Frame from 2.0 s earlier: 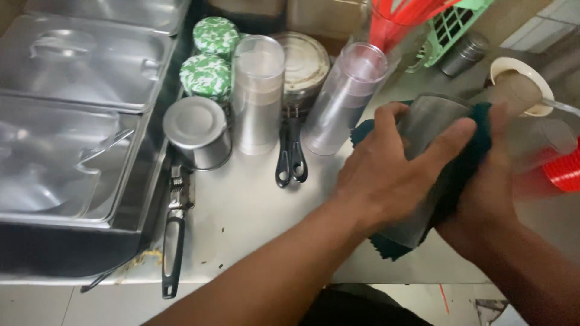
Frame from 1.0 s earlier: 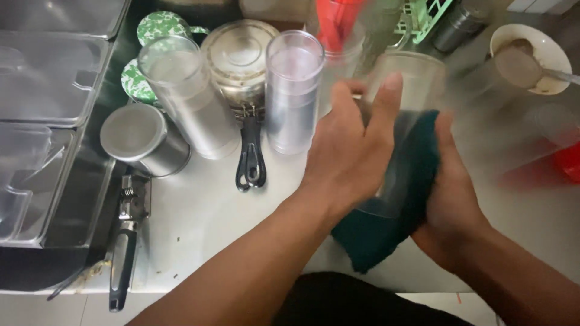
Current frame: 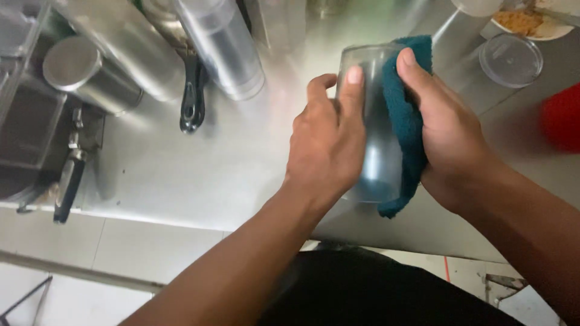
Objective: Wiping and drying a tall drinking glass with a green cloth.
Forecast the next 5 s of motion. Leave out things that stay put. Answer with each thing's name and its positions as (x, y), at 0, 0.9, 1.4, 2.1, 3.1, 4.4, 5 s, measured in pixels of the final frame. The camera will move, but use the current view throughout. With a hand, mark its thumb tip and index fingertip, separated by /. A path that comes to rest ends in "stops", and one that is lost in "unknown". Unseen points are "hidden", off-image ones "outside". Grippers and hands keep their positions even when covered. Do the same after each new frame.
tall clear drinking glass: (372, 124) (377, 139) (368, 126) (341, 118) (291, 53) (213, 9) (213, 9)
dark green cloth: (405, 127) (408, 136) (394, 146) (357, 173) (348, 193) (368, 185) (412, 224)
left hand: (361, 72)/(328, 83) (401, 80)/(348, 94) (404, 79)/(331, 71) (351, 62)/(330, 54) (320, 65)/(321, 12) (316, 51)/outside (473, 137)/(486, 88)
right hand: (414, 55)/(377, 74) (434, 63)/(372, 81) (423, 55)/(356, 77) (395, 93)/(359, 91) (405, 127)/(400, 141) (409, 128)/(372, 149) (465, 172)/(440, 191)

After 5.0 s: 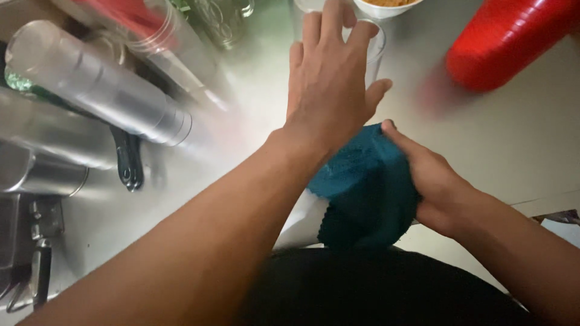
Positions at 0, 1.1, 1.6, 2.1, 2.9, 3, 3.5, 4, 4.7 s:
tall clear drinking glass: (361, 59) (226, 117) (221, 130) (223, 116) (205, 102) (204, 103) (203, 107) (257, 109) (319, 115)
dark green cloth: (367, 188) (293, 120) (296, 131) (296, 113) (281, 144) (282, 144) (333, 114) (318, 71) (353, 102)
left hand: (383, 85)/(372, 32) (192, 83)/(213, 125) (213, 149)/(208, 107) (187, 95)/(218, 107) (218, 134)/(226, 96) (216, 128)/(222, 94) (226, 113)/(217, 96) (285, 115)/(246, 79) (331, 125)/(294, 103)
right hand: (393, 121)/(386, 145) (273, 87)/(287, 96) (278, 86)/(291, 95) (278, 72)/(310, 70) (281, 86)/(268, 93) (282, 87)/(272, 96) (365, 60)/(339, 65) (339, 37)/(318, 32) (348, 68)/(335, 76)

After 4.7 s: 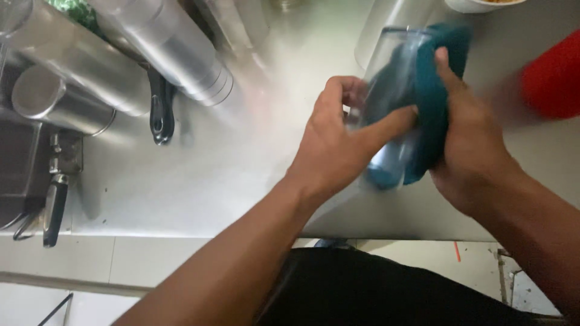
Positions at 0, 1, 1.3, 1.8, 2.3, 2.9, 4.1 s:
tall clear drinking glass: (395, 107) (376, 129) (333, 133) (280, 128) (291, 130) (288, 120) (332, 129)
dark green cloth: (428, 104) (416, 74) (368, 82) (316, 74) (334, 86) (328, 78) (380, 120)
left hand: (404, 121)/(361, 91) (353, 154)/(350, 135) (317, 180)/(309, 124) (241, 178)/(272, 118) (259, 180)/(269, 112) (260, 176)/(265, 100) (310, 169)/(313, 88)
right hand: (445, 65)/(411, 73) (406, 53)/(415, 39) (333, 57)/(364, 43) (286, 42)/(312, 26) (306, 46)/(343, 48) (293, 37)/(346, 34) (365, 67)/(384, 83)

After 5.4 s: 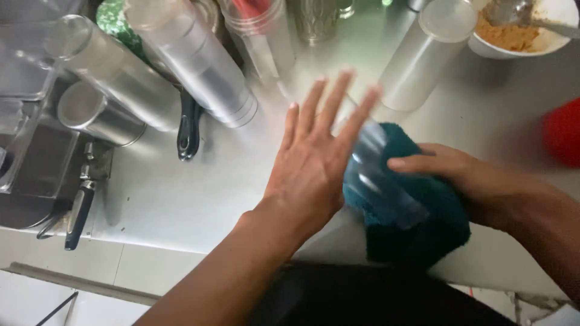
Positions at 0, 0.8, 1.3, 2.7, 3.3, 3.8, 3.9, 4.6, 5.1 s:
tall clear drinking glass: (376, 172) (298, 163) (303, 168) (362, 195) (362, 149) (339, 138) (374, 151) (380, 160) (326, 115)
dark green cloth: (415, 204) (371, 151) (346, 166) (397, 120) (423, 140) (428, 151) (408, 153) (413, 162) (349, 147)
left hand: (318, 162)/(391, 100) (304, 158)/(280, 115) (287, 209)/(301, 110) (300, 132)/(314, 185) (344, 111)/(353, 118) (358, 126)/(309, 97) (383, 139)/(342, 104) (386, 131)/(343, 108) (286, 67)/(317, 60)
right hand: (395, 163)/(381, 177) (397, 85)/(372, 98) (320, 156)/(331, 149) (392, 161)/(409, 136) (410, 158)/(421, 139) (462, 120)/(430, 127) (433, 113)/(395, 150) (429, 109)/(387, 108) (361, 74)/(337, 85)

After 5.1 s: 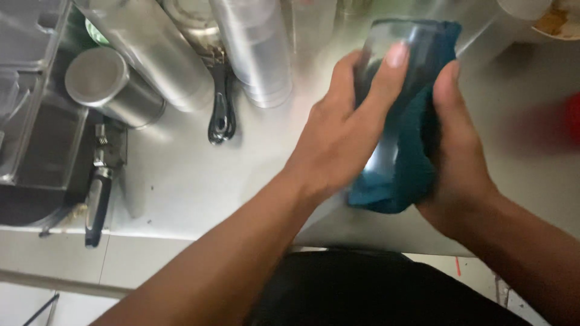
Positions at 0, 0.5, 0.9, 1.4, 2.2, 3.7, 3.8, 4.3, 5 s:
tall clear drinking glass: (391, 104) (378, 60) (346, 132) (385, 62) (418, 116) (371, 149) (376, 148) (375, 147) (371, 135)
dark green cloth: (412, 136) (373, 139) (385, 100) (392, 143) (421, 176) (403, 156) (408, 153) (407, 155) (393, 144)
left hand: (396, 50)/(366, 51) (407, 44)/(354, 22) (372, 101)/(336, 80) (394, 90)/outside (433, 142)/(398, 76) (385, 189)/(370, 118) (388, 187)/(374, 116) (391, 189)/(359, 121) (371, 165)/(335, 96)
right hand: (454, 62)/(390, 76) (412, 55)/(374, 61) (425, 9)/(368, 39) (423, 43)/(379, 54) (462, 96)/(421, 98) (411, 116)/(375, 138) (414, 113)/(374, 139) (419, 127)/(397, 142) (398, 82)/(384, 110)

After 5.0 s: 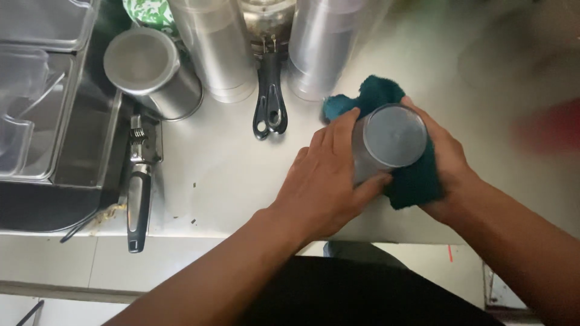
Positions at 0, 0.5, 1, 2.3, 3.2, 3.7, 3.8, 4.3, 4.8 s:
tall clear drinking glass: (384, 147) (384, 162) (389, 159) (388, 160) (386, 159) (393, 150) (389, 143) (394, 136) (394, 137)
dark green cloth: (403, 154) (414, 152) (413, 143) (403, 160) (413, 153) (418, 147) (414, 140) (424, 142) (420, 147)
left hand: (389, 179)/(349, 108) (386, 204)/(358, 125) (380, 200)/(360, 141) (399, 201)/(361, 142) (388, 203)/(367, 144) (396, 186)/(378, 98) (400, 179)/(389, 104) (382, 179)/(374, 100) (377, 179)/(376, 109)
right hand: (413, 95)/(392, 118) (427, 101)/(406, 120) (423, 88)/(384, 121) (394, 174)/(392, 147) (407, 129)/(390, 139) (443, 123)/(403, 124) (425, 123)/(398, 119) (430, 108)/(413, 106) (403, 134)/(401, 118)

